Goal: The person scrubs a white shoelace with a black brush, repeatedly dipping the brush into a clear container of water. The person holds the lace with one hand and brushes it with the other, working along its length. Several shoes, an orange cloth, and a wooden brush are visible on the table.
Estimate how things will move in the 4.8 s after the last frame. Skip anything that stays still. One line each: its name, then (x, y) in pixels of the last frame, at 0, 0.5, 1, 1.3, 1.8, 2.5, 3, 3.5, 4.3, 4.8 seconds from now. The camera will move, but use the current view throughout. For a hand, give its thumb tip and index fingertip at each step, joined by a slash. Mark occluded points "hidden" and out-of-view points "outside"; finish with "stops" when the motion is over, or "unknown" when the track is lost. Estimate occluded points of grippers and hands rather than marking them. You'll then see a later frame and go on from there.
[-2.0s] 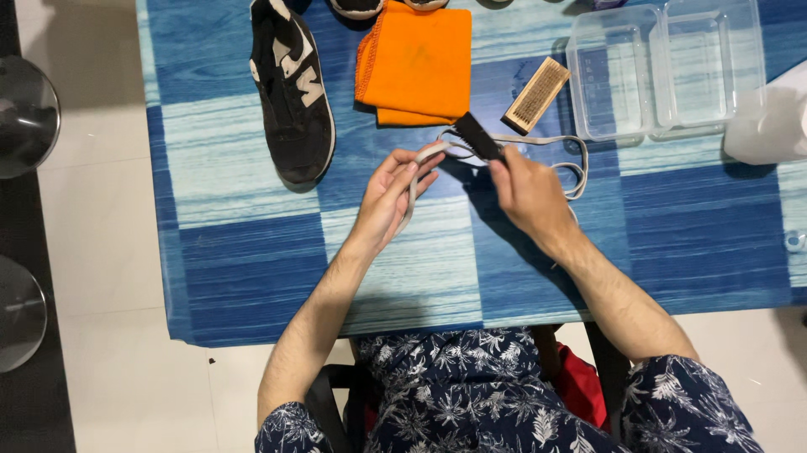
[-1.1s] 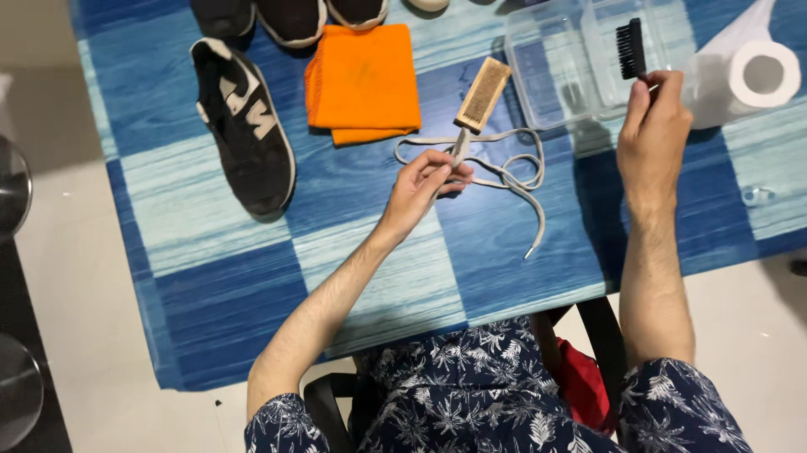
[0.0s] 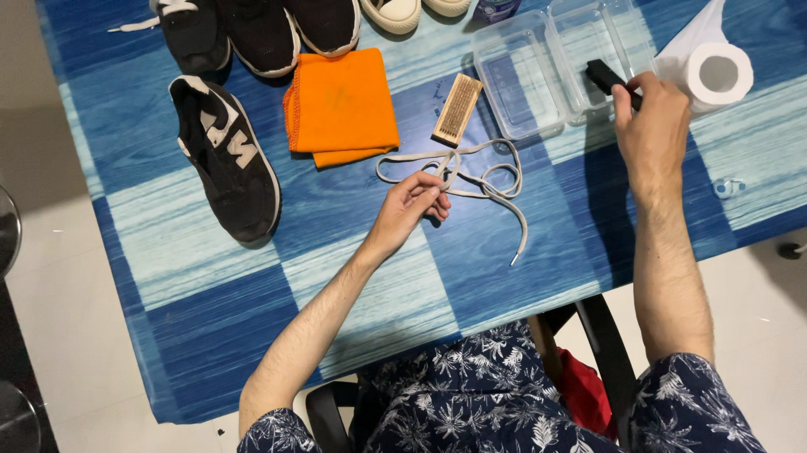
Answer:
black cleaning brush: (613, 83) (615, 80) (615, 83) (612, 84) (615, 78) (617, 73) (615, 72) (516, 119) (404, 169) (404, 181)
white shoelace: (469, 179) (469, 178) (470, 178) (470, 177) (469, 176) (470, 178) (469, 177) (463, 177) (457, 169) (435, 173)
left hand: (438, 190)/(444, 189) (438, 190)/(444, 189) (438, 190)/(444, 189) (438, 190)/(445, 190) (439, 191)/(445, 190) (439, 190)/(445, 189) (440, 191)/(446, 189) (422, 185)/(429, 181) (364, 188)/(368, 197) (377, 198)/(375, 200)
right hand: (619, 88)/(632, 89) (622, 85)/(634, 88) (622, 87)/(634, 87) (618, 88)/(631, 90) (631, 86)/(635, 95) (628, 83)/(631, 89) (625, 89)/(626, 95) (532, 135)/(531, 133) (422, 189)/(425, 174) (419, 198)/(423, 183)

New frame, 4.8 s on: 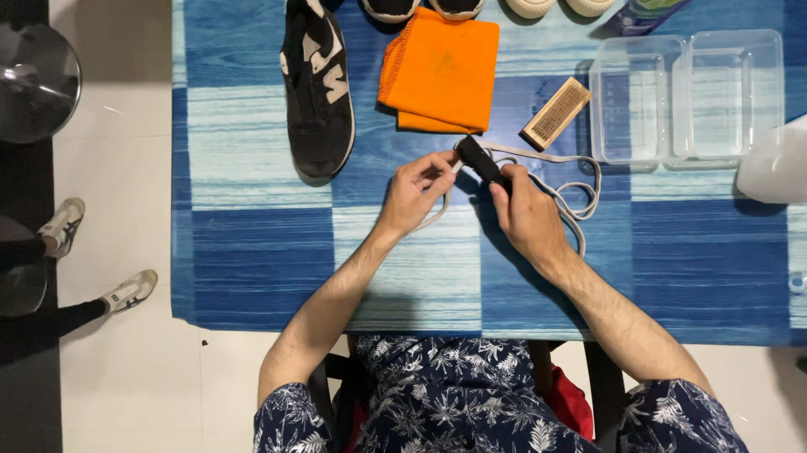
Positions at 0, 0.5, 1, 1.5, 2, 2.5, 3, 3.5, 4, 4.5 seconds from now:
black cleaning brush: (484, 166) (481, 171) (483, 169) (491, 165) (500, 160) (490, 173) (473, 188) (482, 176) (491, 169) (482, 177)
white shoelace: (523, 169) (516, 170) (516, 169) (518, 169) (499, 187) (489, 203) (495, 180) stops
left hand: (455, 175)/(451, 175) (449, 173)/(446, 175) (446, 173)/(445, 175) (432, 161)/(433, 179) (453, 210)/(457, 188) (439, 217)/(444, 211) (445, 175)/(452, 167) (451, 178)/(452, 163) (442, 169)/(446, 163) (444, 178)/(450, 170)
right hand: (494, 188)/(502, 174) (489, 195)/(499, 180) (490, 193)/(501, 177) (497, 185)/(507, 174) (510, 182)/(518, 170) (498, 195)/(506, 182) (487, 208)/(494, 192) (492, 196)/(502, 185) (497, 192)/(507, 180) (492, 198)/(501, 190)

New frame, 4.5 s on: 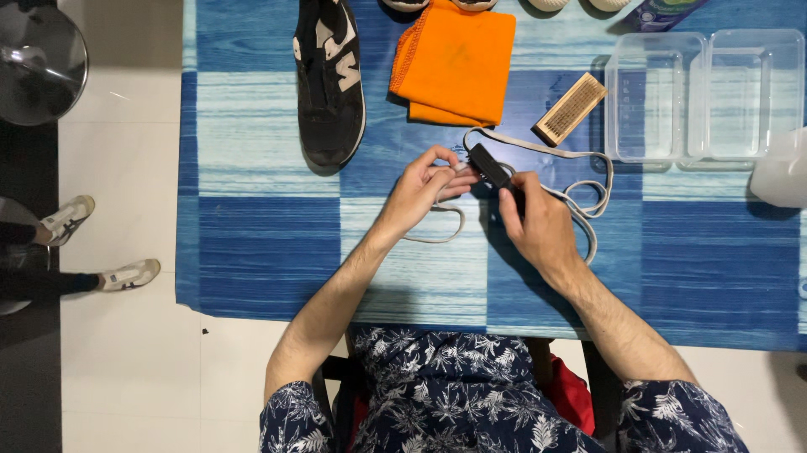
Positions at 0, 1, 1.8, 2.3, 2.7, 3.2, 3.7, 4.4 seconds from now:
black cleaning brush: (494, 172) (501, 167) (501, 168) (494, 172) (503, 169) (508, 170) (503, 174) (484, 189)
white shoelace: (512, 172) (516, 163) (520, 171) (512, 172) (513, 179) (507, 190) (488, 186) (492, 176)
left hand: (456, 172)/(462, 165) (456, 168)/(462, 162) (453, 165)/(460, 156) (467, 174)/(453, 168) (464, 171)/(455, 169) (469, 214)/(474, 192) (447, 207)/(452, 204) (455, 176)/(464, 164)

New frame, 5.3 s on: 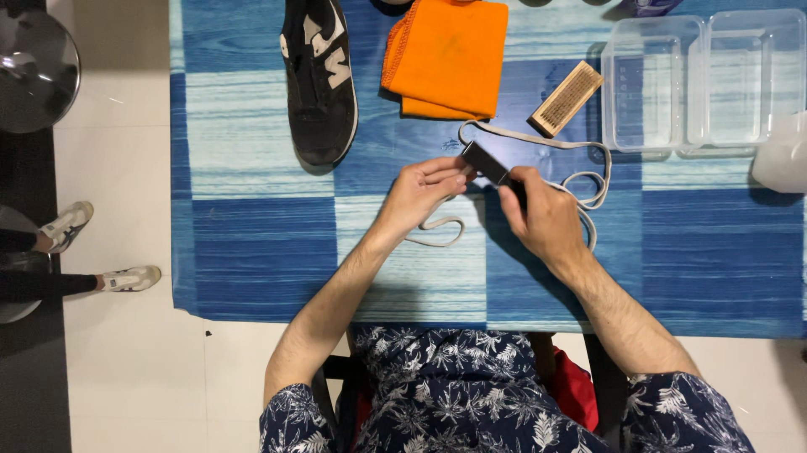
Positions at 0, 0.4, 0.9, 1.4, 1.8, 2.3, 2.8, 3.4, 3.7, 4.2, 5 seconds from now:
black cleaning brush: (492, 169) (502, 165) (489, 172) (485, 177) (485, 177) (496, 164) (483, 182) (491, 169) (489, 172) (497, 166) (488, 171)
white shoelace: (498, 164) (495, 162) (493, 164) (480, 184) (490, 164) (487, 169) (487, 163) (487, 164) (486, 164) (485, 176) (484, 169)
left hand: (466, 180)/(467, 157) (464, 176)/(469, 160) (458, 172)/(461, 154) (459, 201)/(463, 192) (465, 187)/(467, 159) (464, 185)/(462, 142) (463, 187)/(460, 138) (462, 186)/(464, 143) (460, 185)/(465, 150) (455, 172)/(458, 164) (463, 184)/(464, 174)

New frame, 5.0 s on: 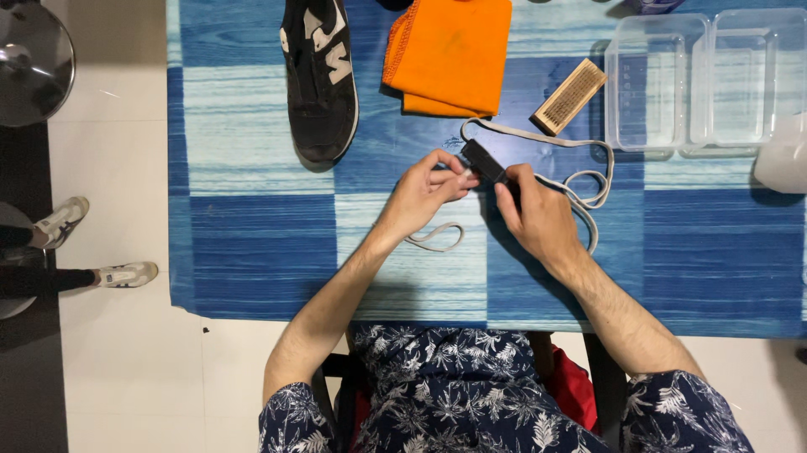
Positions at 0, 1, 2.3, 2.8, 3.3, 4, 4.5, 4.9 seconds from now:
left hand: (465, 181)/(466, 170) (462, 181)/(464, 142) (471, 177)/(476, 173) (474, 180)/(480, 162) (471, 182)/(475, 158) (468, 174)/(475, 161) (475, 183)/(470, 175) (473, 186)/(469, 178)
right hand: (498, 190)/(506, 179) (499, 189)/(508, 177) (500, 189)/(510, 178) (512, 182)/(520, 170) (500, 192)/(509, 179) stops

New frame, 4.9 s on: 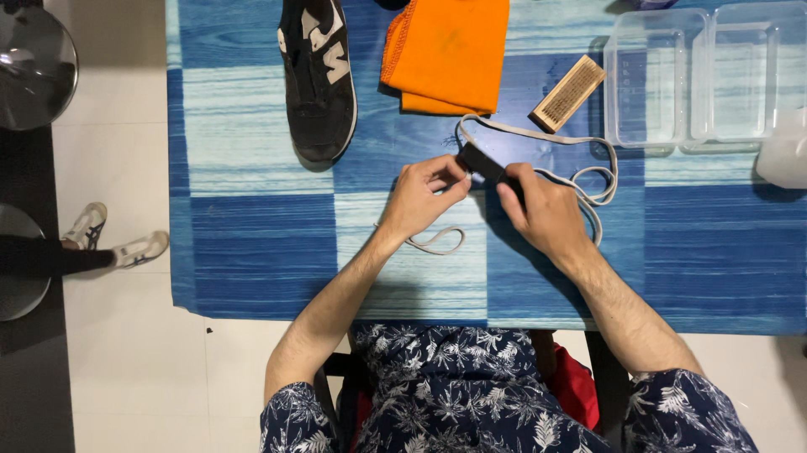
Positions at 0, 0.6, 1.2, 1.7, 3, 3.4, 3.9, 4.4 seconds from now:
white shoelace: (482, 152) (477, 158) (481, 143) (488, 145) (487, 140) (495, 140) stops
left hand: (472, 184)/(468, 177) (467, 190)/(464, 185) (468, 182)/(458, 187) (466, 184)/(468, 159) (466, 177)/(464, 156) (463, 177)/(458, 147) (467, 177)/(465, 152) (465, 175)/(470, 159)

